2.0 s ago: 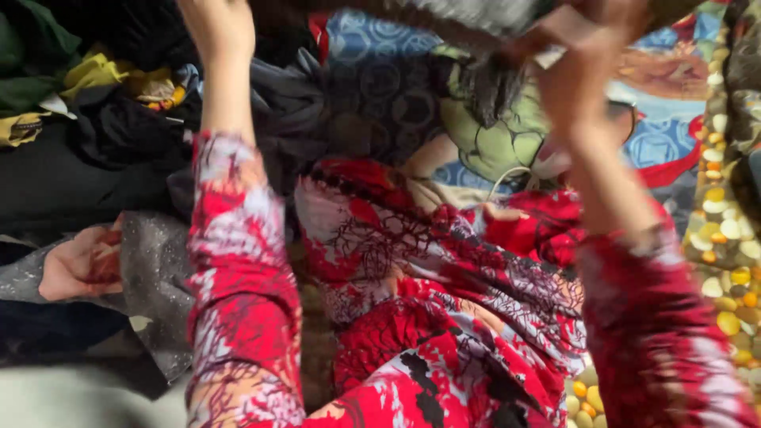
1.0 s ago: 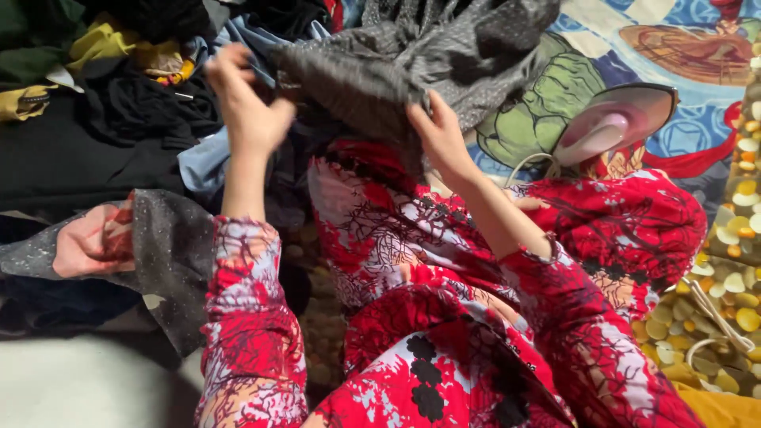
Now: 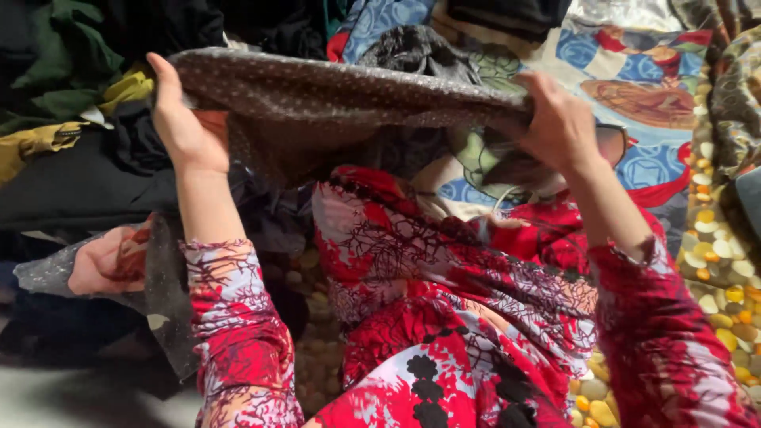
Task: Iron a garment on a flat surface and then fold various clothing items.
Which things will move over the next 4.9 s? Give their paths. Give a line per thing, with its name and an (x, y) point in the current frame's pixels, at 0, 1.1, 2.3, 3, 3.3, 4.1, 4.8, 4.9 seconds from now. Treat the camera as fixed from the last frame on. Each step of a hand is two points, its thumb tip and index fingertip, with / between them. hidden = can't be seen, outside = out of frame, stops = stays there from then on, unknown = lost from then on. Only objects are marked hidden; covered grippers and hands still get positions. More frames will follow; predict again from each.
dark gray dotted button-up shirt: (357, 101) (377, 118) (367, 157) (359, 159) (360, 154) (354, 167) stops
left hand: (153, 59)/(192, 51) (211, 166)/(222, 163) (303, 233)/(306, 224) (263, 186)/(275, 184) (287, 192)/(262, 181) (330, 259)/(322, 250) (340, 224)/(333, 219) (346, 233)/(339, 226)
right hand: (501, 119)/(525, 81) (536, 159)/(531, 135) (434, 189)/(445, 198) (408, 214)/(413, 188) (381, 203)/(387, 186) (411, 204)/(406, 197) (425, 203)/(428, 200) (416, 208)/(422, 204)

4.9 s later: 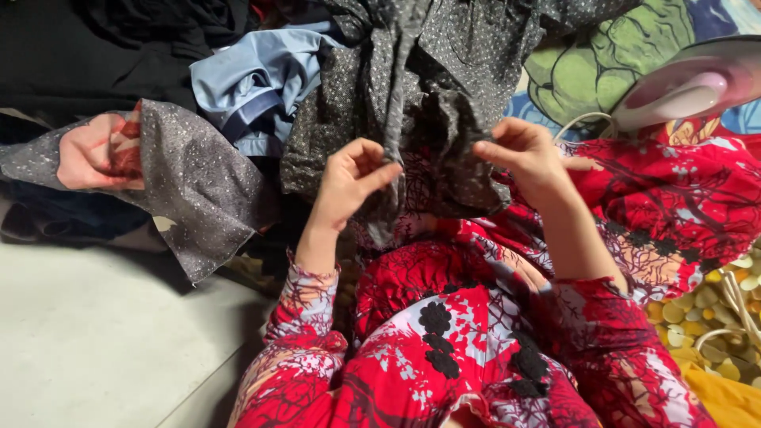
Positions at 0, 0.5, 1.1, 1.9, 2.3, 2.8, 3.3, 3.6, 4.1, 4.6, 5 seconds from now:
dark gray dotted button-up shirt: (410, 89) (410, 95) (409, 98) (410, 111) (411, 112) (413, 111) stops
left hand: (396, 167)/(389, 157) (424, 175)/(422, 164) (436, 168)/(435, 165) (459, 165)/(458, 164) (467, 166)/(470, 158) (465, 166)/(474, 165) (453, 167)/(457, 171) (456, 175)/(459, 171) (455, 191)/(460, 189) (467, 174)/(469, 164) (467, 160)/(454, 150)
right hand: (482, 146)/(491, 142) (441, 168)/(445, 166) (452, 173)/(458, 166) (468, 176)/(478, 172) (478, 169)/(492, 162) (486, 166)/(489, 153) (466, 194)/(464, 175) (474, 182)/(479, 174) (473, 184)/(471, 176) (485, 154)/(490, 147) (507, 147)/(504, 144)

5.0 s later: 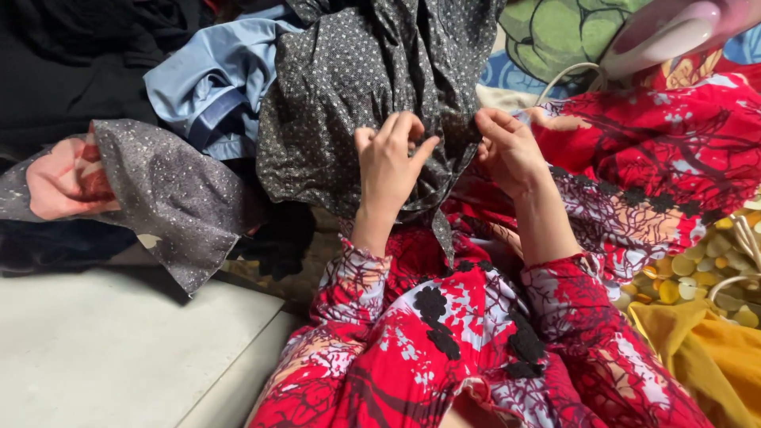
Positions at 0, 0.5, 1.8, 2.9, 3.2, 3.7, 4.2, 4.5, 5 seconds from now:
left hand: (438, 138)/(423, 130) (450, 142)/(416, 109) (435, 133)/(435, 129) (442, 144)/(436, 141) (444, 142)/(441, 139) (441, 143)/(441, 139) (452, 149)/(454, 140) (455, 144)/(458, 133) (444, 142)/(446, 134)
right hand: (481, 118)/(479, 115) (483, 125)/(476, 127) (452, 133)/(460, 128) (454, 147)/(462, 136) (454, 143)/(464, 141) (454, 146)/(463, 136) (463, 146)/(470, 132) (469, 136)/(474, 127) (463, 150)/(458, 135)

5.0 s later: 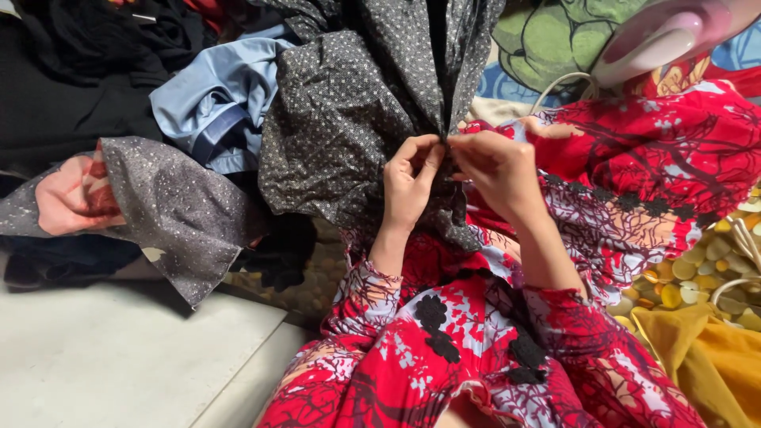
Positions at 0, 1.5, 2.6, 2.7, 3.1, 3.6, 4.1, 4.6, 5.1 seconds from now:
left hand: (439, 148)/(441, 140) (446, 145)/(441, 147) (435, 156)/(418, 142) (435, 158)/(420, 143) (434, 155)/(418, 138) (462, 172)/(462, 156) (452, 90)/(447, 76) (435, 112)/(430, 110) (448, 122)/(449, 110)
right hand: (458, 155)/(452, 141) (451, 149)/(456, 142) (452, 157)/(452, 151) (451, 159)/(449, 153) (448, 161)/(451, 151) (456, 99)/(470, 77) (476, 114)/(476, 109) (480, 116)/(484, 100) (465, 119)/(478, 81)

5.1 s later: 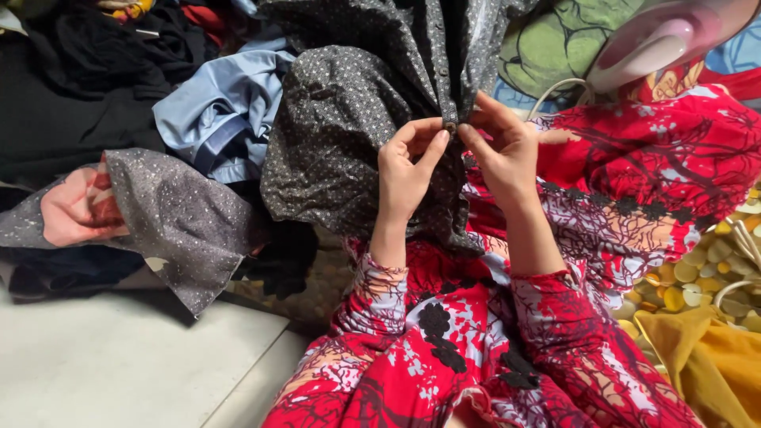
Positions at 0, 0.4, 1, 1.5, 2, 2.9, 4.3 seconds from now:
left hand: (444, 134)/(444, 122) (450, 137)/(447, 124) (452, 136)/(446, 124) (460, 145)/(463, 125) (461, 142)/(466, 126) (451, 142)/(456, 138) (473, 120)/(456, 105)
right hand: (461, 130)/(473, 94) (465, 137)/(478, 97) (466, 142)/(481, 102) (471, 133)/(507, 88) (481, 131)/(490, 100) (466, 142)/(522, 71) (490, 118)/(492, 116)

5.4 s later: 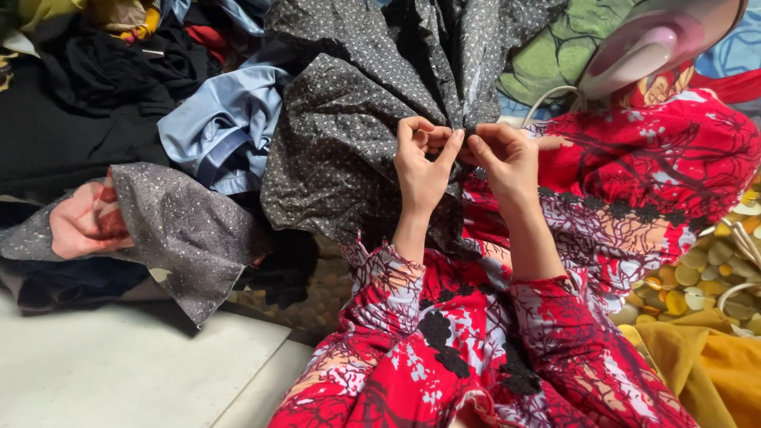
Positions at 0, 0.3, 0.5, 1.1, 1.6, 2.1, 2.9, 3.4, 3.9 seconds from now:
left hand: (458, 133)/(434, 128) (455, 130)/(438, 130) (452, 130)/(444, 124) (464, 133)/(446, 113) (447, 132)/(446, 118) (460, 149)/(446, 128) (468, 123)/(447, 124) (465, 124)/(464, 130) (470, 118)/(463, 117)
right hand: (472, 139)/(474, 133) (468, 138)/(470, 126) (465, 136)/(473, 124) (478, 139)/(480, 131) (464, 146)/(463, 137) (475, 139)/(473, 139) (514, 119)/(514, 116) (507, 130)/(503, 133) (514, 132)/(514, 133)

